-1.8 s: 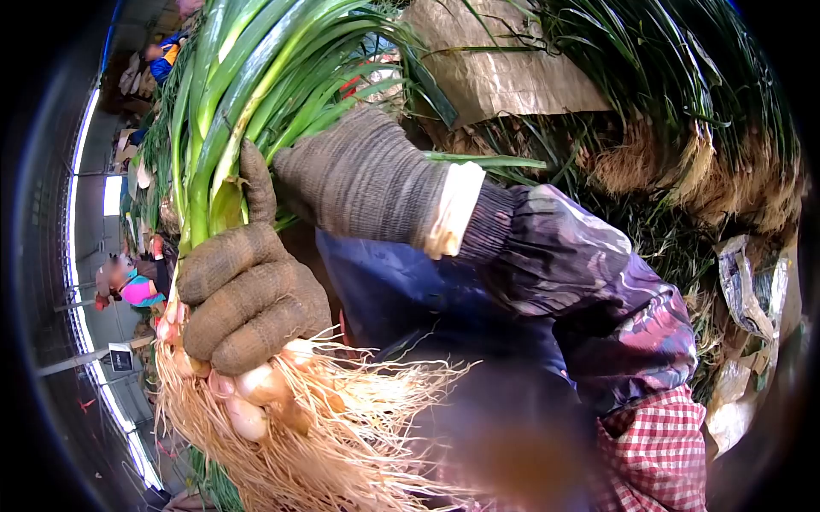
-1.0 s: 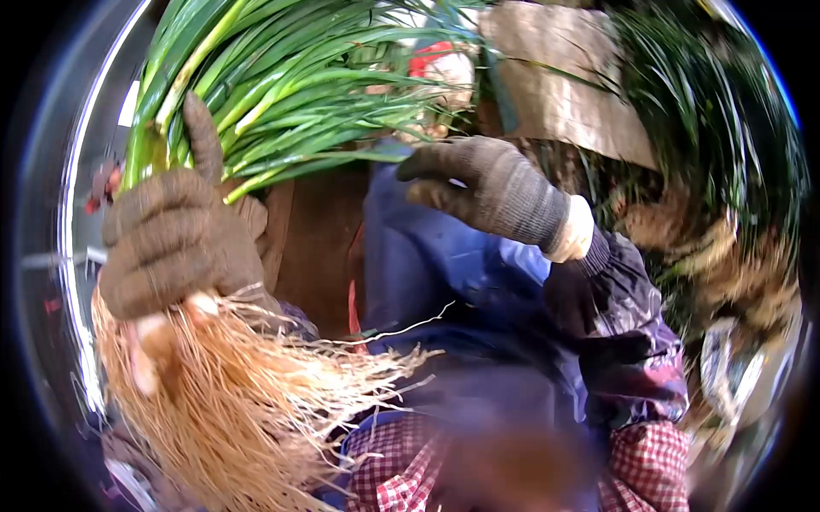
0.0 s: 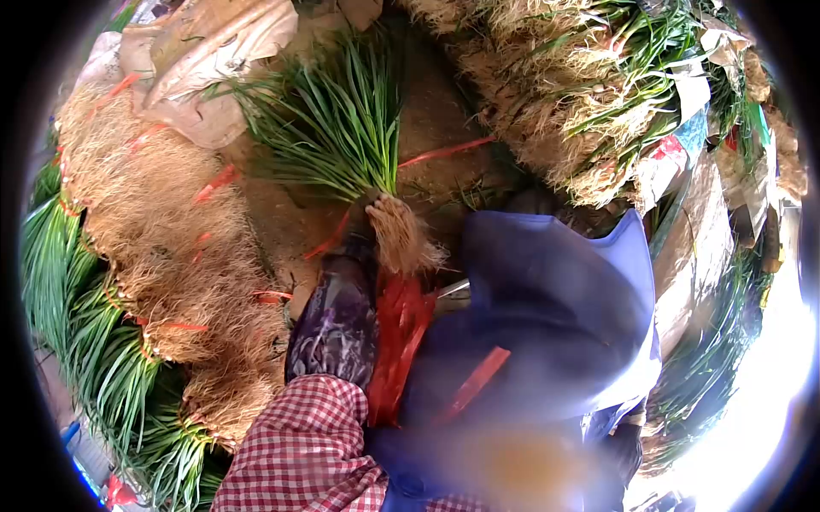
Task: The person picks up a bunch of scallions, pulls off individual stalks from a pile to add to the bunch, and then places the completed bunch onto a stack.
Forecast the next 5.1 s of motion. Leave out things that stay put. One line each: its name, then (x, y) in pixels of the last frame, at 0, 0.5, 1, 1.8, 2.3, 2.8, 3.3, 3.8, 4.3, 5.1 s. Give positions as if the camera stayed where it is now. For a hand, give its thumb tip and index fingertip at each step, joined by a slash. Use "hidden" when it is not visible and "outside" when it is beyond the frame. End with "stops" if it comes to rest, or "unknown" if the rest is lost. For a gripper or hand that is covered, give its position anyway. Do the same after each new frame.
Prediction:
large bunch of scallions: (352, 160) (359, 157) (381, 164) (528, 308) stops
smaller bunch of scallions: hidden hidden hidden hidden hidden (674, 373) (666, 385) (655, 387) (666, 398) (654, 372)
left hand: (367, 189)/(387, 188) (378, 201)/(389, 203) (373, 185)/(376, 187) (375, 226)/(369, 210) (698, 443)/(697, 432) (653, 383)/(648, 382) (656, 397)/(645, 408) (651, 387)/(637, 408) (661, 393)/(645, 409) (646, 379)/(640, 385)
right hand: (626, 371)/(622, 363) (619, 381)/(612, 375) (612, 390)/(603, 383) (614, 395)/(618, 390) (654, 374)/(652, 378) (644, 390)/(644, 390) (655, 393)/(652, 377) (643, 392)/(643, 383) (654, 374)/(649, 368) (668, 371)/(664, 371)

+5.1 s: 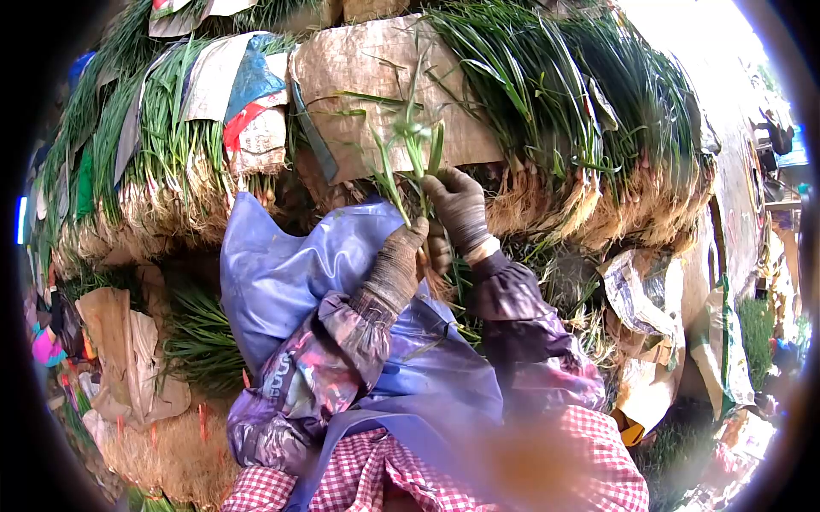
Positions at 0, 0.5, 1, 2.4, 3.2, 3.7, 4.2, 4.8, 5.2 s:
smaller bunch of scallions: (415, 205) (419, 214) (361, 270) (359, 284) (377, 303) (375, 316) (368, 334) (396, 196) (416, 207)
left hand: (418, 219)/(428, 227) (429, 227)/(440, 246) (361, 287)/(375, 312) (366, 295)/(377, 314) (380, 321)/(382, 337) (378, 340)/(375, 353) (364, 353)/(365, 368) (416, 175)/(437, 175) (437, 215)/(442, 223)
right hand: (427, 179)/(433, 182) (507, 266)/(511, 255) (522, 114)/(517, 112) (414, 376)/(415, 372) (488, 287)/(487, 251) (500, 266)/(511, 259) (484, 185)/(478, 189) (505, 172)/(519, 175) (448, 195)/(447, 202)

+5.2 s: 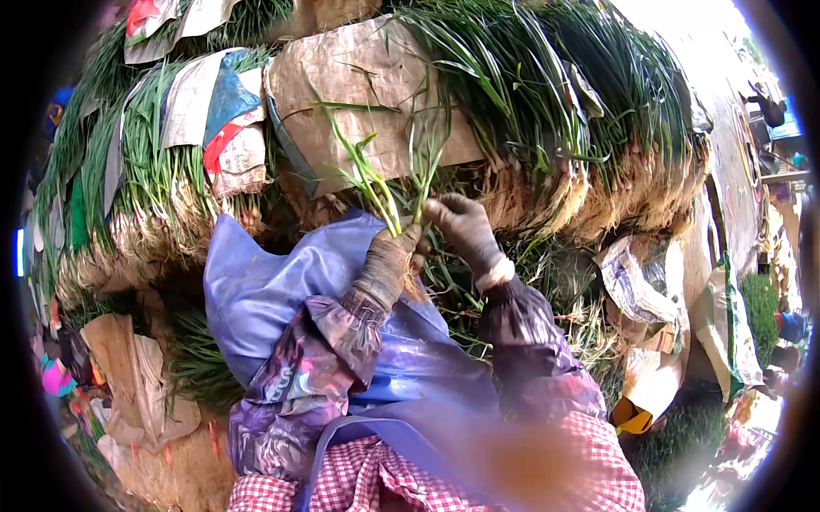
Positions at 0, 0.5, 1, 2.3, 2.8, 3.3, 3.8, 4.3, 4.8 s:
smaller bunch of scallions: (395, 218) (395, 226) (355, 207) (379, 221) (374, 218) (374, 214) (365, 213) (356, 204) (374, 218)
left hand: (417, 223)/(422, 231) (401, 233)/(430, 240) (382, 207)/(396, 211) (388, 228)/(410, 238) (390, 225)/(401, 232) (403, 230)/(396, 229) (386, 225)/(397, 230) (389, 220)/(387, 214) (404, 238)/(397, 233)
right hand: (425, 203)/(426, 209) (440, 190)/(418, 196) (465, 213)/(472, 209) (415, 185)/(408, 194) (455, 237)/(464, 218) (411, 224)/(415, 225) (422, 210)/(421, 213) (462, 179)/(472, 181) (417, 207)/(419, 189)

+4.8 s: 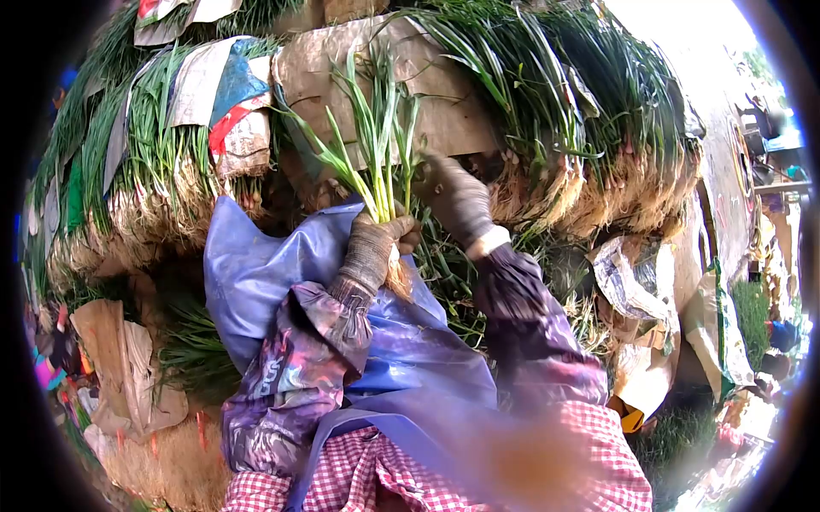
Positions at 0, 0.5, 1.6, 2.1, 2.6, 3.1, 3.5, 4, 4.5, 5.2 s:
smaller bunch of scallions: (381, 198) (354, 185) (372, 192) (374, 191) (376, 189) (365, 185) (378, 181) (403, 192) (401, 194) (374, 197)
left hand: (409, 218)/(402, 214) (390, 198)/(392, 194) (393, 209)/(397, 200) (401, 208)/(396, 201) (405, 212)/(400, 197) (389, 200)/(394, 204) (402, 197)/(410, 198) (435, 217)/(430, 213) (430, 222)/(429, 221) (374, 249)/(402, 238)
right hand: (422, 191)/(425, 174) (492, 177)/(507, 181) (423, 159)/(420, 165) (439, 218)/(443, 209) (459, 254)/(463, 241) (439, 282)/(446, 278) (549, 172)/(556, 178) (449, 208)/(459, 177) (452, 224)/(458, 194) (576, 147)/(568, 140)

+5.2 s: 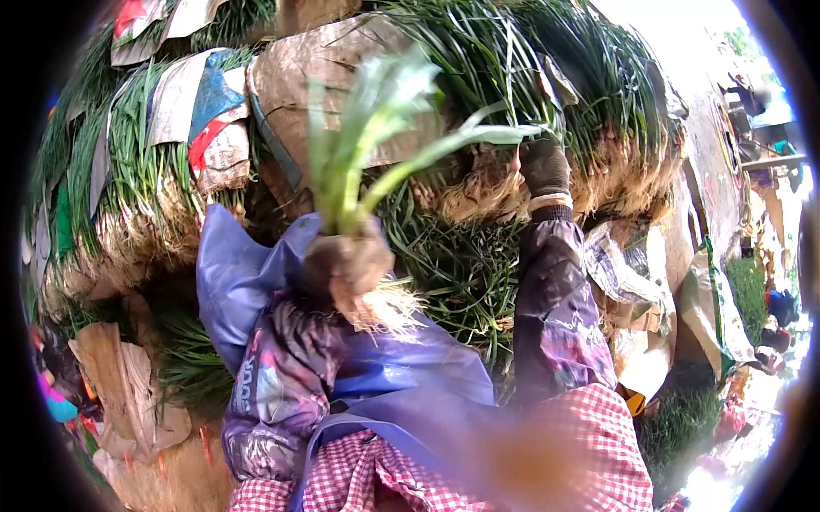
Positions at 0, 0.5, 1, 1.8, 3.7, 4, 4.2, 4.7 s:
smaller bunch of scallions: (343, 202) (357, 188) (364, 196) (382, 181) (422, 181) (405, 178) (413, 177) (415, 180)
left hand: (348, 254)/(374, 241) (399, 217)/(398, 210) (393, 226)/(391, 216) (404, 209)/(418, 199) (444, 212)/(445, 204) (429, 202)/(432, 188) (437, 206)/(441, 194) (440, 217)/(435, 208)
right hand: (555, 135)/(545, 128) (487, 164)/(462, 165) (477, 233)/(461, 222) (517, 173)/(522, 171) (466, 219)/(469, 189) (489, 225)/(495, 219) (515, 146)/(518, 154) (446, 180)/(458, 183)

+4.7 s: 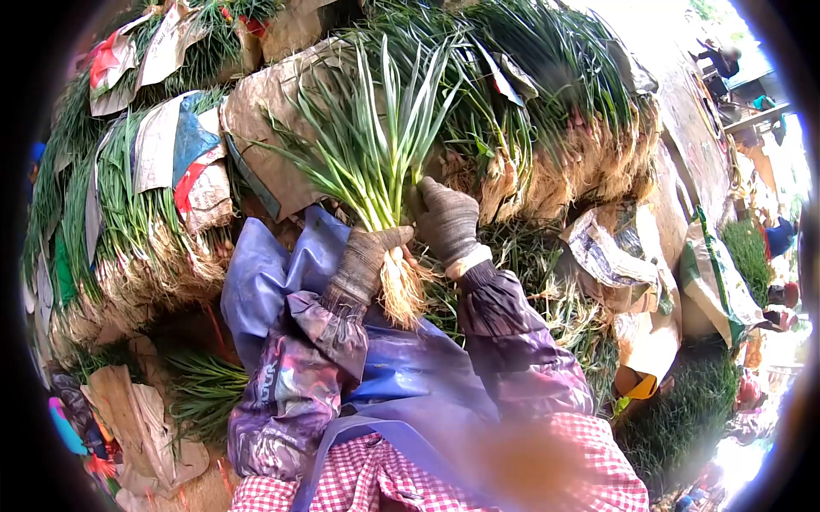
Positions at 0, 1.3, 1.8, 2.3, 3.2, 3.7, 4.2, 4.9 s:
smaller bunch of scallions: (381, 198) (367, 194) (380, 197) (365, 199) (361, 200) (346, 181) (366, 190) (352, 194)
left hand: (408, 230)/(404, 223) (384, 219)/(396, 220) (397, 218)/(408, 207) (384, 222)/(392, 214) (374, 217)/(389, 210) (360, 206)/(384, 201) (391, 217)/(397, 209) (373, 216)/(382, 213)
right hand: (410, 194)/(423, 196) (442, 197)/(450, 197) (434, 252)/(435, 242) (428, 166)/(428, 175) (403, 203)/(409, 184) (495, 133)/(508, 139) (422, 174)/(424, 171) (421, 223)/(423, 216)

